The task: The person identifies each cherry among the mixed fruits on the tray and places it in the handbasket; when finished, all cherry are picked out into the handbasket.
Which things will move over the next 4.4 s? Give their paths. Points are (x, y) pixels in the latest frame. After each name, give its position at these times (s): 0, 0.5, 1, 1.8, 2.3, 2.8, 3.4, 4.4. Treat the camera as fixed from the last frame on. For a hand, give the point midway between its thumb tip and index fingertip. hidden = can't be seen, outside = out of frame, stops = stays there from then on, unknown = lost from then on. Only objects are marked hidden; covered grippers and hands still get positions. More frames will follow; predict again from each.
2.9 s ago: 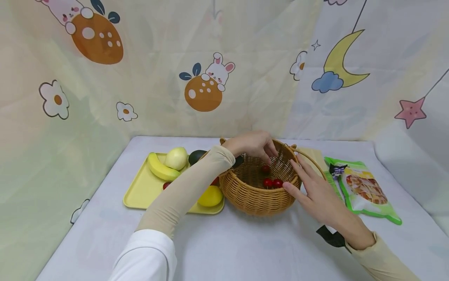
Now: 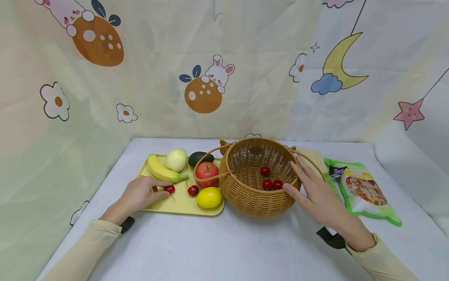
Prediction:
red cherry: (169, 189) (169, 189) (169, 189) (170, 186) (185, 165) (213, 141) (254, 142) (274, 161)
left hand: (171, 190) (171, 191) (171, 192) (171, 188) (186, 166) (216, 142) (257, 144) (278, 162)

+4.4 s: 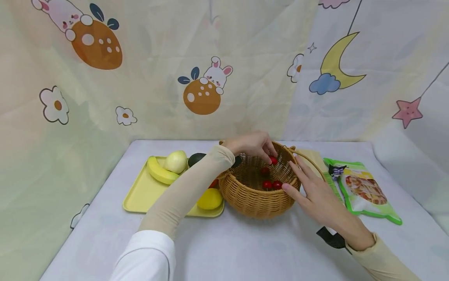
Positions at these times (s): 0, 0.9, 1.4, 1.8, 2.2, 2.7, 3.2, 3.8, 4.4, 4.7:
red cherry: (273, 161) (273, 178) stops
left hand: (277, 162) (276, 163) (277, 160) (281, 156) (279, 136) (219, 145) (174, 182) (186, 191) (196, 196) (196, 195)

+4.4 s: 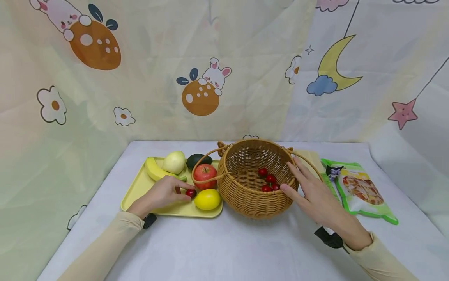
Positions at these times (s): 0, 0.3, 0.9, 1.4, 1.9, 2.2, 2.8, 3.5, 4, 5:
dark red cherry: (191, 193) (191, 193) (190, 193) (184, 193) (169, 174) (178, 161) (238, 143) (274, 160) (271, 165) (267, 183)
left hand: (194, 196) (195, 196) (194, 196) (186, 196) (171, 177) (182, 163) (242, 146) (280, 163) (277, 167) (277, 169)

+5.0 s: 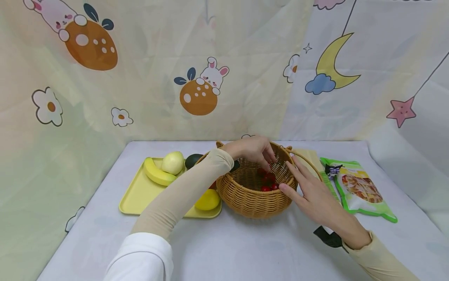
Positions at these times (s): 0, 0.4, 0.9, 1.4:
left hand: (276, 168) (276, 168) (278, 163) (259, 124)

